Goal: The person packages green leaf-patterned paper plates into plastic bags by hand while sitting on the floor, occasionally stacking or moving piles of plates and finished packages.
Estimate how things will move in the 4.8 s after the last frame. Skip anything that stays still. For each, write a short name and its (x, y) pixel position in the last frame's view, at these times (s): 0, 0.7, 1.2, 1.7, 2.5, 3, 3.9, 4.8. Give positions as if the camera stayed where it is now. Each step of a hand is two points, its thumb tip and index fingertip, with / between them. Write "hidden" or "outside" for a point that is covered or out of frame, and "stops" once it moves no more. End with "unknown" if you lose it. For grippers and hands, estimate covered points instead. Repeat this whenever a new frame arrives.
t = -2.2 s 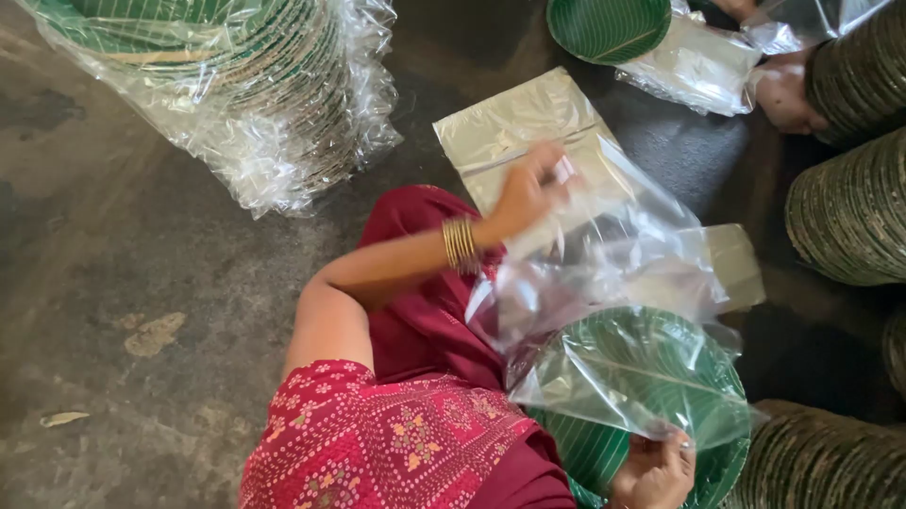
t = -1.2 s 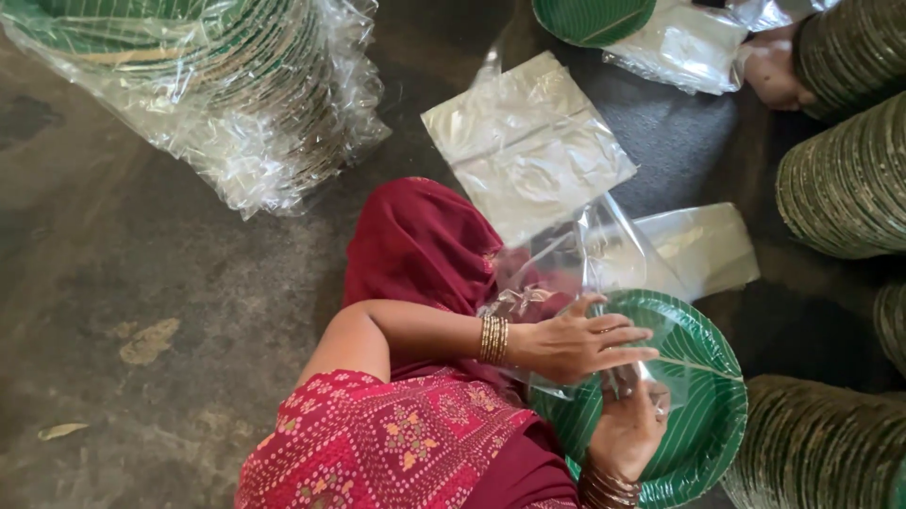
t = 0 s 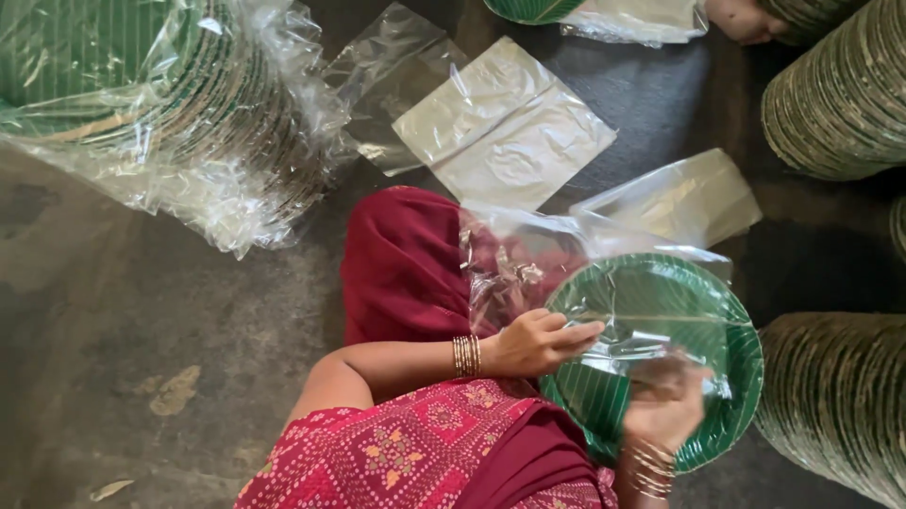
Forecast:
clear plastic bag: (587, 290) (584, 279) (571, 277) (572, 272) (578, 288) (578, 281) (584, 293) (595, 306)
left hand: (574, 351)/(593, 340) (573, 329)/(613, 329) (592, 366)/(604, 324) (575, 324)/(622, 287) (662, 299)/(676, 253) (642, 339)/(659, 314) (608, 370)/(624, 340) (613, 359)/(609, 348)
right hand: (709, 375)/(687, 354) (643, 344)/(641, 333) (622, 352)/(632, 333) (699, 363)/(696, 358) (610, 365)/(607, 360) (604, 367)/(610, 368) (601, 358)/(612, 368) (618, 374)/(606, 388)

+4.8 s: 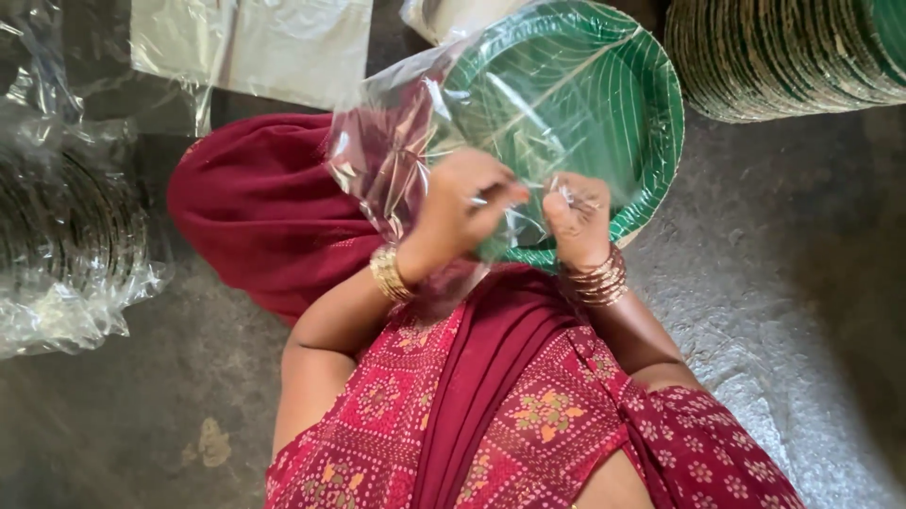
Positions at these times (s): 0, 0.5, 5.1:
clear plastic bag: (474, 148) (436, 145) hidden
left hand: (522, 194)/(509, 187) (415, 128)/(415, 126) unknown
right hand: (546, 194)/(549, 210) (605, 154)/(638, 145) (486, 65)/(501, 43)

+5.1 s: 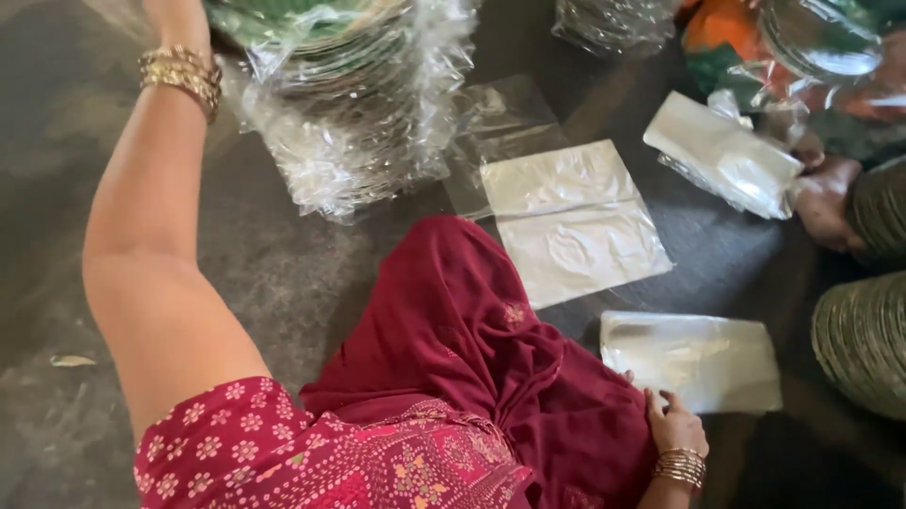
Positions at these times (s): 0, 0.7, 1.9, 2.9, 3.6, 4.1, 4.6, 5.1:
stack of green paper plates: hidden hidden (704, 419) (636, 432) (670, 347) (803, 419) (787, 425) (698, 303)
green leaf-patterned paper plate: hidden hidden hidden hidden outside (788, 456) (779, 463) outside
right hand: (645, 394)/(661, 395) outside (664, 446)/(659, 428) outside outside (702, 493)/(727, 474) (680, 472)/(712, 459) outside

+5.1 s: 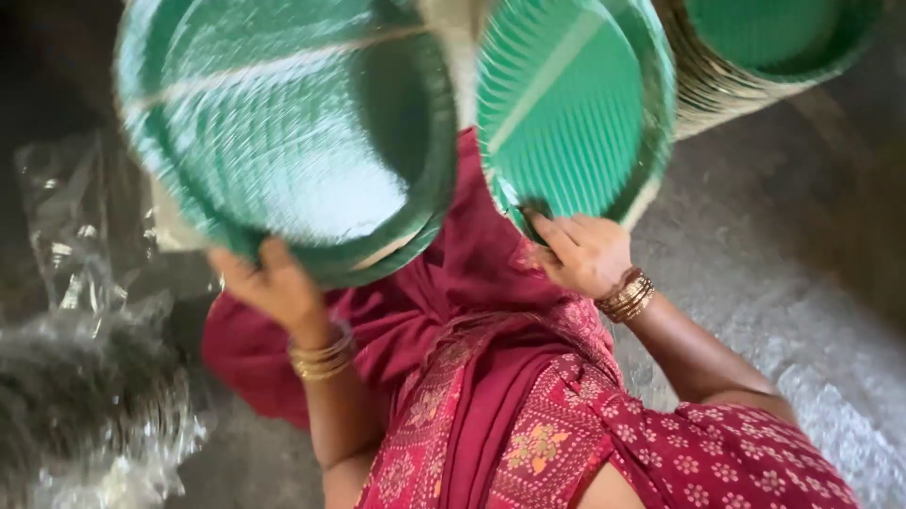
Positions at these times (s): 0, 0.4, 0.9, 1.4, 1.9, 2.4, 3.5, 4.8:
clear plastic bag: (92, 226) (92, 226) (92, 226) (92, 226) (92, 226) (92, 226) (92, 226) (114, 302)
stack of green paper plates: (286, 120) (335, 195) (332, 195) (333, 196) (333, 197) (359, 187) (477, 204) (484, 233)
green leaf-patterned paper plate: (573, 113) (658, 231) stops
left hand: (270, 243)/(230, 220) (286, 256)/(250, 221) (294, 263)/(231, 242) (296, 262)/(236, 241) (297, 269)/(233, 239) (305, 272)/(253, 237) (355, 242)/(387, 202) (177, 262)/(161, 268)
right hand: (538, 245)/(537, 221) (610, 268)/(611, 267) (732, 31)/(753, 16) (728, 47)/(738, 28) (726, 42)/(754, 17) (768, 26)/(762, 21) (494, 325)/(439, 300) (479, 319)/(444, 295)

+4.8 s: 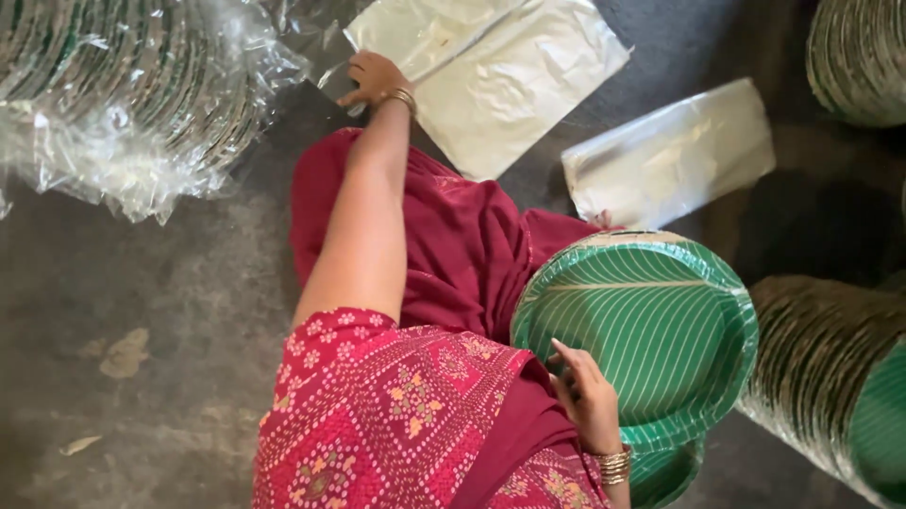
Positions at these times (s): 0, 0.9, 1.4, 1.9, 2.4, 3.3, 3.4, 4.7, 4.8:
clear plastic bag: (333, 42) (564, 103) (581, 267) (605, 283) (606, 282) (603, 287) (609, 285) (655, 277) (649, 255)
left hand: (372, 61)/(355, 49) (575, 215)/(583, 211) (570, 412)/(585, 403) (581, 406)/(586, 395) (574, 404)/(582, 395) (652, 361)/(662, 334) (653, 366)/(664, 337) (625, 258)/(648, 254) (630, 263)/(678, 222)
right hand: (552, 380)/(557, 340) (598, 370)/(614, 323) (658, 346)/(697, 330) (666, 348)/(666, 327) (655, 346)/(647, 331) (647, 356)/(649, 350) (637, 353)/(645, 354) (741, 284)/(756, 273) (813, 299)/(834, 276)

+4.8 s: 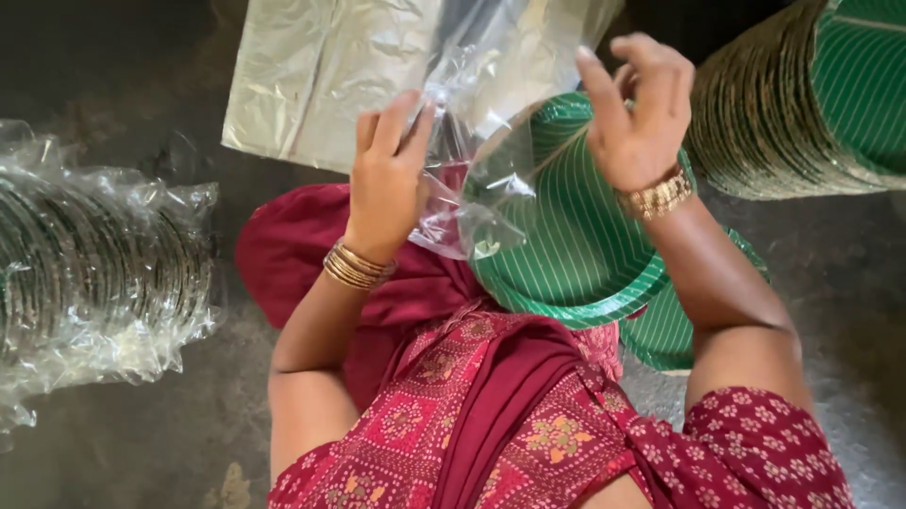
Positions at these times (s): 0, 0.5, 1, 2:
clear plastic bag: (474, 148) (475, 151) (512, 25) (587, 78)
left hand: (437, 167)/(431, 111) (463, 163)/(468, 149) (471, 57)/(443, 65) (479, 160)/(480, 137)
right hand: (594, 88)/(574, 60) (549, 131)/(554, 121) (600, 75)/(592, 54) (652, 166)/(695, 115)

